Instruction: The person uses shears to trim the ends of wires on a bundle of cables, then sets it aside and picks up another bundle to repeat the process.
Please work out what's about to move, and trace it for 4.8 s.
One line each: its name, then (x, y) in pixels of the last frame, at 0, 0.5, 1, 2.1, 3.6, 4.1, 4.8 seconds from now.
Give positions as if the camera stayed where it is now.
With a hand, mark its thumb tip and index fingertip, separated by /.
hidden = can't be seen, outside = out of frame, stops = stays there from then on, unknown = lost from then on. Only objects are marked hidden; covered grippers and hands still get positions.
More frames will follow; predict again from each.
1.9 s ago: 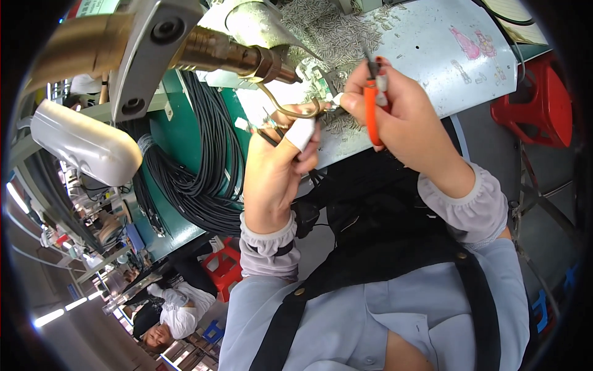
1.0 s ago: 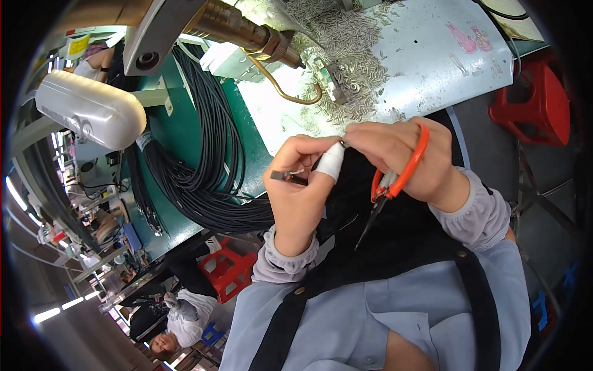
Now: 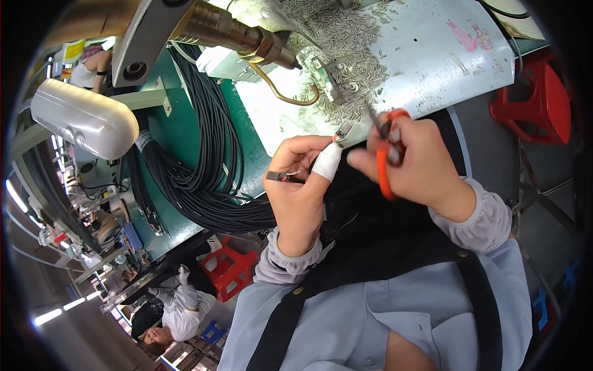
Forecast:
orange-handled shears: (385, 137) (393, 134) (345, 57) (361, 124) (390, 147) (394, 140) (338, 60)
small bunch of black cables: (310, 167) (294, 130) (295, 126) (338, 159) (320, 161) (319, 112) (296, 134)
left hand: (336, 156)/(325, 139) (316, 119)/(313, 110) (301, 90)/(299, 94) (358, 143)/(360, 125) (338, 157)/(325, 139) (319, 118)/(315, 108) (298, 92)/(294, 98)
right hand: (362, 153)/(382, 150) (360, 146)/(380, 152) (334, 74)/(338, 77) (354, 128)/(355, 118) (366, 161)/(382, 147) (364, 157)/(384, 161) (333, 75)/(345, 80)

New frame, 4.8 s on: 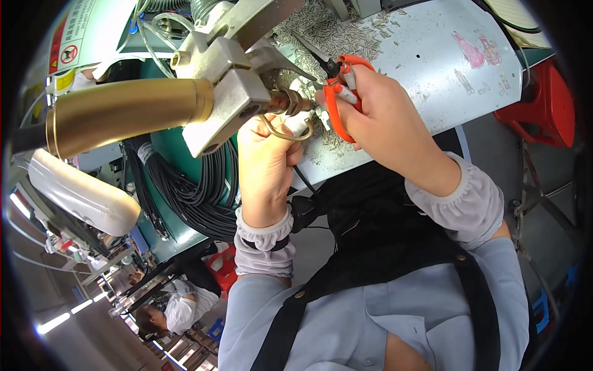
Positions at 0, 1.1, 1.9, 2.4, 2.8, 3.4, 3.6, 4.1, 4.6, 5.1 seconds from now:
orange-handled shears: (336, 79) (433, 151) (252, 180) (206, 187) (204, 212) (221, 266) (247, 282) (312, 289) (315, 260) (372, 222)
bundle of black cables with metal connectors: hidden hidden (179, 147) (182, 239) (164, 207) (149, 273) (190, 286) (247, 276) (259, 254) (253, 232)
left hand: (296, 114)/(292, 121) (217, 113)/(192, 101) (143, 116)/(152, 113) (132, 245)/(129, 238) (116, 191)/(115, 181) (133, 269)/(130, 252) (186, 304)/(163, 281) (192, 286)/(182, 267) (250, 273)/(263, 240) (286, 233)/(285, 212)
right hand: (332, 96)/(345, 100) (397, 148)/(403, 159) (238, 193)/(239, 190) (200, 196)/(193, 183) (208, 222)/(207, 212) (216, 285)/(205, 265) (251, 298)/(244, 285) (282, 293)/(279, 282) (291, 266)/(295, 261) (337, 221)/(335, 216)

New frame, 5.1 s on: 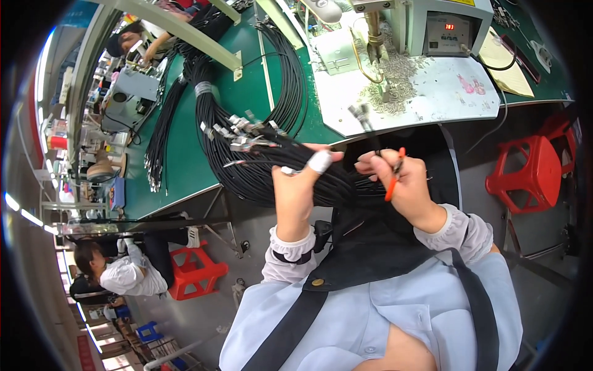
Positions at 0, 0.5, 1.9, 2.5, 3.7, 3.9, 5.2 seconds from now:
orange-handled shears: (396, 172) (397, 170) (419, 175) (391, 187) (423, 144) (412, 143) (415, 138)
bundle of black cables with metal connectors: (295, 156) (324, 146) (378, 166) hidden (369, 151) (361, 134) (351, 133)
left hand: (330, 157)/(332, 144) (353, 141)/(356, 132) (398, 168)/(399, 147) (397, 165)/(396, 147) (384, 151)/(384, 141) (380, 143)/(379, 132) (378, 140)/(374, 132)
right hand: (368, 166)/(366, 164) (372, 166)/(373, 162) (408, 179)/(391, 120) (382, 185)/(365, 153) (405, 138)/(401, 137) (397, 132)/(396, 125) (392, 134)/(395, 133)

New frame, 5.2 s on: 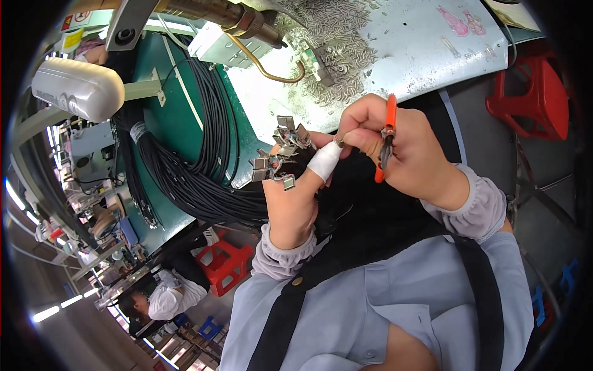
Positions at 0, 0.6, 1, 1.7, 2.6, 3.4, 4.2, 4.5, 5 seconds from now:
orange-handled shears: (387, 139) (362, 146) (389, 109) (325, 42) (354, 54) (393, 117) (376, 180) (383, 171) (388, 131)
bundle of black cables with metal connectors: (289, 162) (284, 154) (269, 114) (266, 85) (268, 104) (308, 157) (285, 153) (286, 155) (286, 162)
left hand: (331, 156)/(325, 141) (320, 142)/(311, 129) (294, 95)/(295, 86) (287, 72)/(288, 70) (290, 89)/(295, 82) (348, 156)/(345, 140) (315, 156)/(314, 127) (314, 152)/(313, 135) (328, 149)/(314, 140)
right hand: (349, 143)/(354, 137) (346, 162)/(376, 154) (354, 118)/(375, 131) (313, 55)/(324, 61) (329, 65)/(341, 75) (348, 125)/(337, 113) (351, 135)/(339, 125) (349, 142)/(341, 130) (345, 141)/(350, 133)

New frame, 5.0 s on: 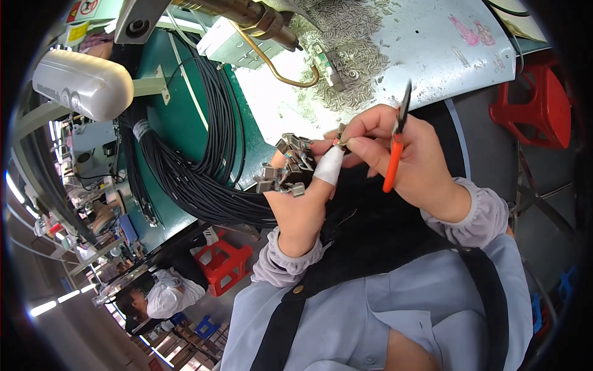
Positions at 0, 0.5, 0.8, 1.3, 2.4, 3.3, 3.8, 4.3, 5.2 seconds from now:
orange-handled shears: (397, 139) (365, 154) (393, 82) (340, 47) (397, 108) (391, 140) (391, 144) (364, 158) (339, 44)
bundle of black cables with metal connectors: (295, 167) (290, 161) (276, 96) (273, 87) (301, 158) (289, 165) (291, 165) (284, 165) (273, 89)
left hand: (337, 155)/(323, 145) (328, 147)/(318, 138) (305, 84)/(308, 82) (294, 79)/(296, 76) (339, 151)/(345, 136) (336, 154)/(323, 138) (338, 155)/(328, 143) (327, 150)/(320, 136) (299, 79)/(296, 76)
right hand: (355, 148)/(360, 140) (355, 168)/(377, 158) (362, 95)/(370, 108) (329, 60)/(338, 64) (349, 116)/(351, 121) (352, 149)/(352, 132) (353, 142)/(359, 136) (350, 170)/(372, 161) (330, 61)/(332, 63)

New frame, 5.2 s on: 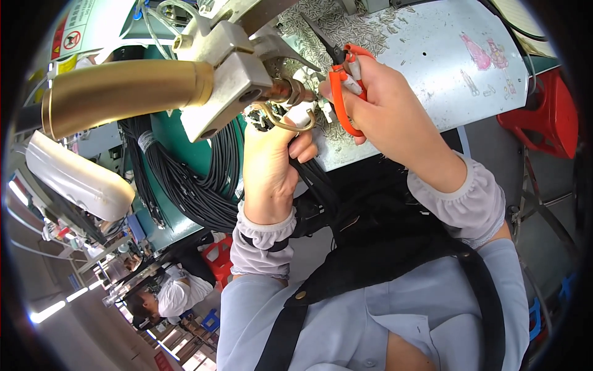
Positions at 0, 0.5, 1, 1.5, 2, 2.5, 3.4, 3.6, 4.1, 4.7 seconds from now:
orange-handled shears: (341, 69) (358, 88) (385, 171) (381, 179) (376, 159) (384, 187) (414, 166) (411, 168) (408, 159) (409, 151)
bundle of black cables with metal connectors: (272, 119) (273, 136) (281, 213) (268, 208) (279, 209) (280, 192) (294, 203) (296, 202) (295, 193) (302, 212)
left hand: (298, 109)/(296, 104) (306, 128)/(307, 120) (310, 185)/(301, 176) (303, 187)/(303, 179) (324, 198)/(319, 180) (316, 182)/(312, 164) (339, 213)/(347, 191) (342, 214)/(350, 193) (342, 206)/(351, 188) (349, 198)/(344, 179)
right hand: (331, 89)/(333, 89) (336, 104)/(335, 104) (332, 194)/(338, 191) (366, 174)/(388, 166) (362, 160)/(384, 156) (351, 226)/(373, 217) (424, 156)/(436, 142) (422, 156)/(434, 138) (421, 155)/(426, 138) (373, 167)/(370, 171)

